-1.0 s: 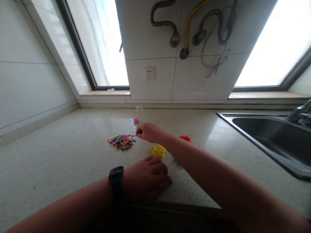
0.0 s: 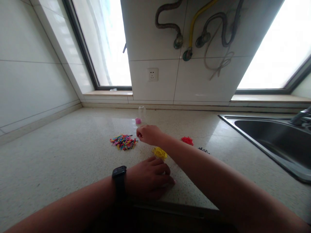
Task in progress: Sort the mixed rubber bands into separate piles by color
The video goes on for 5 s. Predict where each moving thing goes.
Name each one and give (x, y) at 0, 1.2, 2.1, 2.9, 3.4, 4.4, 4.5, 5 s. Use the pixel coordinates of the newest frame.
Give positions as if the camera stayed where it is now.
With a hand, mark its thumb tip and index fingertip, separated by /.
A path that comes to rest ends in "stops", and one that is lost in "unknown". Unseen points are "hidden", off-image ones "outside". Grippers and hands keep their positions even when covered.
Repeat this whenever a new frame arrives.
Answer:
black rubber band: (136, 138) (145, 139) (139, 137) (204, 137) (210, 138) (207, 152) hidden hidden
right hand: (140, 137)/(139, 137) (149, 137)/(147, 138) (144, 136)/(143, 136) (208, 137)/(207, 138) (214, 140)/(214, 140) (210, 154)/(209, 154) (209, 151)/(209, 153) (207, 146)/(208, 148)

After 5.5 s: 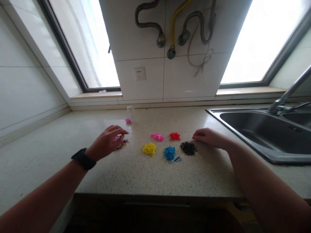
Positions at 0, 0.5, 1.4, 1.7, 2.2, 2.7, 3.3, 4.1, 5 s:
red rubber band: hidden hidden hidden (120, 134) (145, 142) (154, 143) (161, 146) (173, 132) hidden
left hand: (124, 137)/(128, 136) (113, 137)/(115, 136) (113, 134)/(115, 134) (120, 134)/(121, 133) (139, 148)/(145, 144) (144, 159)/(157, 147) (153, 154)/(162, 147) (173, 135)/(176, 134) (138, 167)/(145, 166)

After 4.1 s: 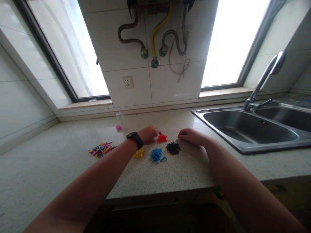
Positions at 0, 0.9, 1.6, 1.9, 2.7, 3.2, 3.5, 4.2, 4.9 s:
red rubber band: hidden hidden hidden hidden (116, 147) (117, 146) (122, 145) (166, 127) (162, 131)
left hand: (159, 137)/(162, 136) (125, 170)/(132, 169) (124, 174)/(133, 170) (125, 173)/(133, 170) (127, 171)/(133, 169) (127, 172)/(133, 169) stops
right hand: (178, 137)/(179, 139) (178, 137)/(179, 139) (174, 135)/(175, 137) (156, 134)/(157, 135) (118, 148)/(121, 146) (118, 147)/(120, 146) (123, 146)/(126, 145) (165, 128)/(168, 129) (164, 130)/(166, 130)

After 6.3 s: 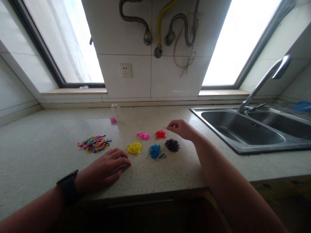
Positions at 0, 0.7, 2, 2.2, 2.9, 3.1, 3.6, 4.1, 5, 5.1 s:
red rubber band: (165, 127) (165, 134) hidden hidden hidden hidden hidden hidden hidden hidden
left hand: (120, 169)/(131, 167) (120, 169)/(131, 167) (95, 141)/(98, 139) (96, 141)/(100, 138) (96, 140)/(99, 138) (96, 139)/(99, 137) (97, 140)/(98, 139) (98, 137)/(98, 137) stops

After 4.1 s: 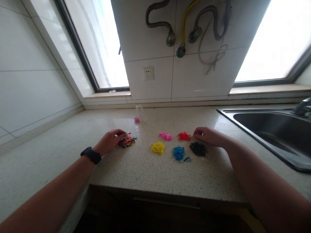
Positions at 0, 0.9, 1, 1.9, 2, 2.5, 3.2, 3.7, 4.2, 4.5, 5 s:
pink rubber band: hidden hidden hidden hidden hidden (124, 134) (136, 133) (155, 134) (151, 143) (151, 142) (152, 138)
left hand: (126, 135)/(126, 135) (127, 137)/(128, 135) (127, 137)/(128, 136) (124, 138)/(125, 137) (125, 137)/(125, 138) (125, 134)/(124, 135) (135, 137)/(136, 132) (147, 152)/(154, 136) (148, 146)/(145, 143) (148, 143)/(147, 141) (154, 138)/(152, 136)

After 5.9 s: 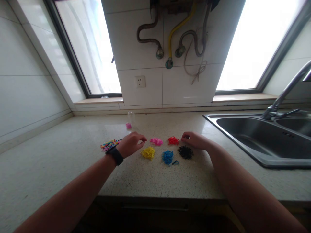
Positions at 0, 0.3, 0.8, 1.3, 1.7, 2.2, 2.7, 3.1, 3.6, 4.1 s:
black rubber band: hidden hidden hidden (126, 143) (126, 143) (124, 141) (126, 139) (163, 130) (181, 134) (185, 146)
left hand: (144, 142)/(147, 142) (125, 139)/(127, 138) (101, 138)/(103, 136) (101, 136)/(103, 135) (101, 136)/(103, 135) (101, 136)/(103, 135) (101, 136)/(103, 136) (102, 137)/(104, 137) (102, 138)/(102, 137) (102, 139)/(102, 139)
right hand: (182, 139)/(183, 140) (182, 139)/(183, 140) (175, 134)/(174, 135) (135, 142)/(133, 141) (129, 143)/(129, 142) (128, 140)/(127, 141) (129, 138)/(130, 140) (165, 131)/(166, 132) (185, 135)/(184, 136) (186, 141)/(186, 140)

